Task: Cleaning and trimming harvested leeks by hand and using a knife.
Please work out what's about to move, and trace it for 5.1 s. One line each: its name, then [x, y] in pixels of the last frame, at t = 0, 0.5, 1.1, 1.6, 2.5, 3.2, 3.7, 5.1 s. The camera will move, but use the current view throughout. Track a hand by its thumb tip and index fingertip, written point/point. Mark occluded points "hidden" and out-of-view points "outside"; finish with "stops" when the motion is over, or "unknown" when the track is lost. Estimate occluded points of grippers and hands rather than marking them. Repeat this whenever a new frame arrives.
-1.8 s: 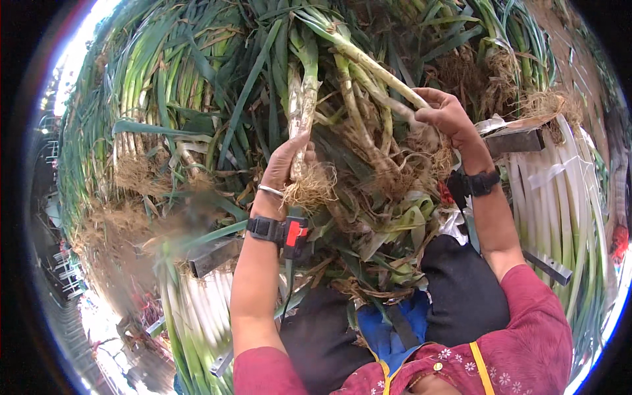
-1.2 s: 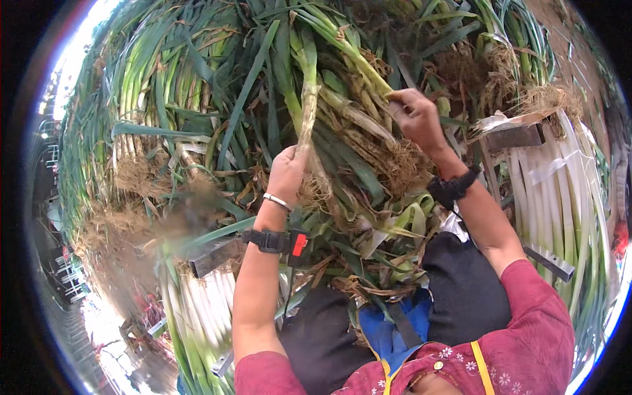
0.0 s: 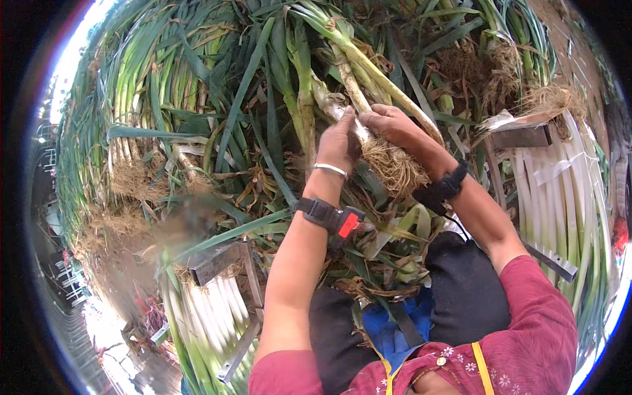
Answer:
thick leek with broad leaves: [328, 101] [302, 96] [304, 101] [324, 92] hidden [335, 129] [341, 114] hidden
slender yellowish leek: [373, 71] [402, 27] [387, 62] [377, 79] [377, 79] [377, 79] [377, 79] hidden
pale leek with bushy roots: [350, 81] [392, 40] [368, 88] [348, 83] [354, 92] [307, 93] [291, 101] hidden
left hand: [349, 111]/[360, 114] [308, 122]/[318, 124] [297, 121]/[317, 122] [337, 101]/[331, 99] [336, 88]/[322, 66] [312, 139]/[296, 140] [289, 137]/[297, 135] [593, 303]/[595, 286]
right hand: [359, 115]/[359, 123] [446, 57]/[416, 64] [398, 108]/[385, 113] [364, 126]/[359, 131] [353, 148]/[359, 126] [351, 153]/[360, 146] [370, 157]/[374, 163] unknown

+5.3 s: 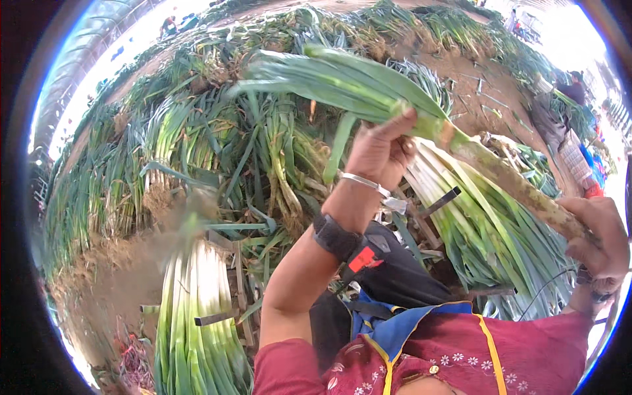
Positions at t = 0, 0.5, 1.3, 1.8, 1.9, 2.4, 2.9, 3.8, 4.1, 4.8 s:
thick leek with broad leaves: [439, 133] [254, 166] [213, 198] [223, 209] [223, 207] [225, 212] [224, 205] [225, 199] [216, 198] [191, 209]
left hand: [411, 114]/[401, 105] [238, 157]/[217, 146] [206, 192]/[191, 185] [204, 196]/[201, 191] [204, 195]/[201, 190] [204, 197]/[197, 194] [206, 192]/[201, 185] [210, 189]/[187, 192] [196, 195]/[174, 200] [175, 206]/[154, 213]
right hand: [565, 253]/[567, 204] [316, 182]/[310, 168] [228, 202]/[223, 188] [236, 206]/[233, 200] [245, 207]/[242, 200] [322, 114]/[306, 109] [251, 220]/[236, 198] [262, 225]/[257, 218] [281, 227]/[279, 220] [341, 188]/[342, 184]

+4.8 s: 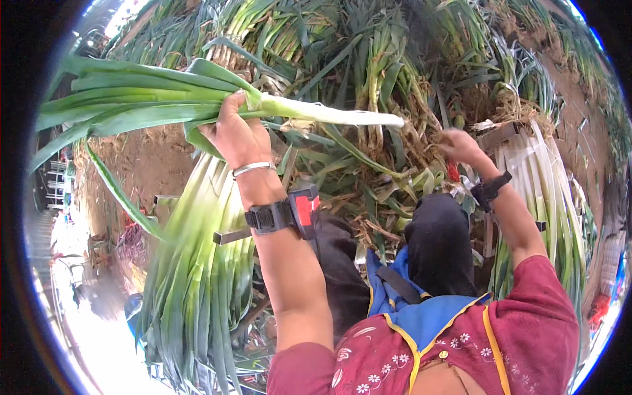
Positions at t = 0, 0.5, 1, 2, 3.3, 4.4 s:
thick leek with broad leaves: [262, 102] [318, 91] [336, 91] [346, 96] [253, 122] [275, 96]
long green outer leek leaf: hidden hidden [305, 100] [326, 128] [405, 179] [397, 175]
left hand: [239, 93]/[207, 94] [311, 78]/[304, 69] [315, 97]/[308, 82] [309, 57]/[319, 56] [190, 100]/[197, 90] [238, 76]/[222, 77]
right hand: [441, 146]/[443, 141] [322, 108]/[314, 77] [341, 89]/[335, 70] [369, 83]/[358, 79] [424, 170]/[415, 144] [339, 122]/[337, 103]

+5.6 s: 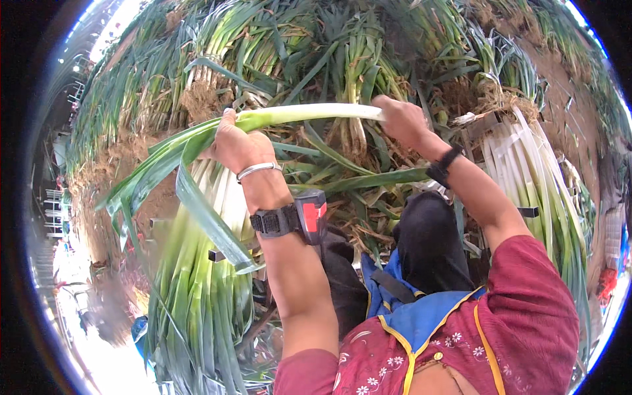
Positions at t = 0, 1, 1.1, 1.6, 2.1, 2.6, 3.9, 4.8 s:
thick leek with broad leaves: [265, 117] [262, 113] [263, 113] [270, 107] [271, 107] [273, 120] [279, 88] [269, 88]
left hand: [230, 111]/[196, 131] [216, 105]/[215, 110] [217, 104]/[216, 109] [231, 99]/[225, 104] [236, 102]/[224, 109] [231, 121]/[222, 127] [247, 89]/[197, 117] [213, 103]/[178, 150]
right hand: [378, 117]/[374, 107] [378, 124]/[379, 113] [379, 123]/[380, 113] [381, 110]/[385, 100] [378, 107]/[383, 99] [381, 135]/[384, 128] [377, 108]/[372, 101] [466, 112]/[464, 97]

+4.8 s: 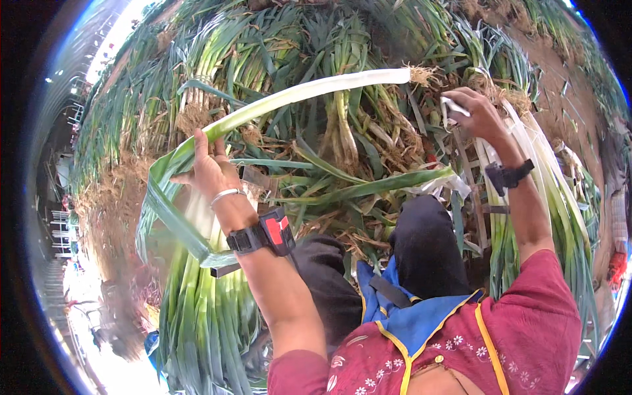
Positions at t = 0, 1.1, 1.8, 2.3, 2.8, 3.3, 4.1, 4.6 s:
thick leek with broad leaves: [252, 111] [264, 118] [230, 157] [265, 133] [298, 121] [388, 73] [404, 72] [404, 86]
small green leaf scrap: hidden hidden hidden hidden hidden [216, 165] [218, 171] [180, 121]
left hand: [200, 133]/[174, 176] [238, 115]/[200, 127] [162, 168]/[173, 139] [205, 125]/[218, 99] [253, 101]/[270, 91] [216, 180]/[215, 179] [196, 168]/[194, 165] [193, 140]/[188, 139]
right hand: [451, 113]/[448, 98] [351, 132]/[349, 107] [387, 171]/[377, 144] [377, 180]/[358, 168] [354, 163]/[345, 145] [423, 108]/[414, 99] [431, 105]/[424, 99] [427, 117]/[419, 108]

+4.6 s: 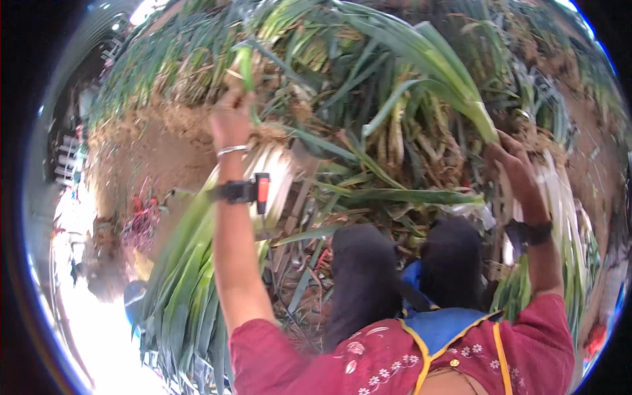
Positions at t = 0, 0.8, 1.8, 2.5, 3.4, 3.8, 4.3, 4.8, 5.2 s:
thick leek with broad leaves: [476, 111] [443, 129] [398, 113] [307, 95] [509, 88] hidden [594, 279] hidden hidden
left hand: [253, 95]/[247, 93] [398, 73]/[409, 79] [307, 16]/outside [167, 55]/[191, 52] [541, 64]/[508, 42] [548, 165]/[540, 102] [464, 129]/[455, 116] [368, 111]/[368, 107] [349, 124]/[350, 120]
right hand: [489, 144]/[482, 135] [471, 190]/[454, 181] [450, 205]/[442, 184] [433, 200]/[431, 189] [484, 133]/[496, 105] unknown

